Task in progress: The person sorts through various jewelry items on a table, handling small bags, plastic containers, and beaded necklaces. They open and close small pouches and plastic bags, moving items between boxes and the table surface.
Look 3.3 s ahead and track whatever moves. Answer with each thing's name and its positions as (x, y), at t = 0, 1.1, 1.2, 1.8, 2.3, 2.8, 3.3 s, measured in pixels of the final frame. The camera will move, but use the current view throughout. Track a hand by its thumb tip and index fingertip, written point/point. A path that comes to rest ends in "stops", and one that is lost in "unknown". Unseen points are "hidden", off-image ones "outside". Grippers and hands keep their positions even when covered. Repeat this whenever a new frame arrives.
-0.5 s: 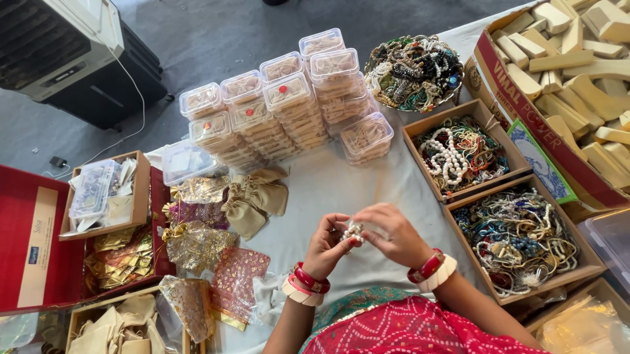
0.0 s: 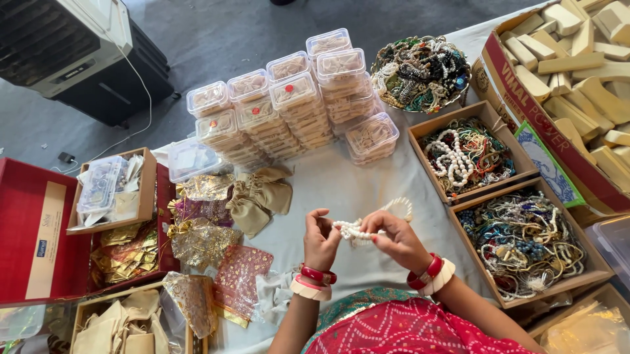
white bead necklace: (362, 228) (345, 233) (351, 229) (369, 222) (343, 230) (366, 237) (352, 229)
left hand: (338, 226)/(327, 211) (301, 216)/(301, 205) (301, 216)/(302, 205) (269, 215)/(278, 204) (316, 225)/(314, 200) (347, 230)/(337, 209) (355, 231)/(353, 223)
right hand: (373, 241)/(370, 236) (387, 241)/(379, 243) (431, 229)/(413, 236) (476, 207)/(459, 218) (377, 232)/(378, 230) (369, 229)/(366, 233) (367, 224)/(366, 217)

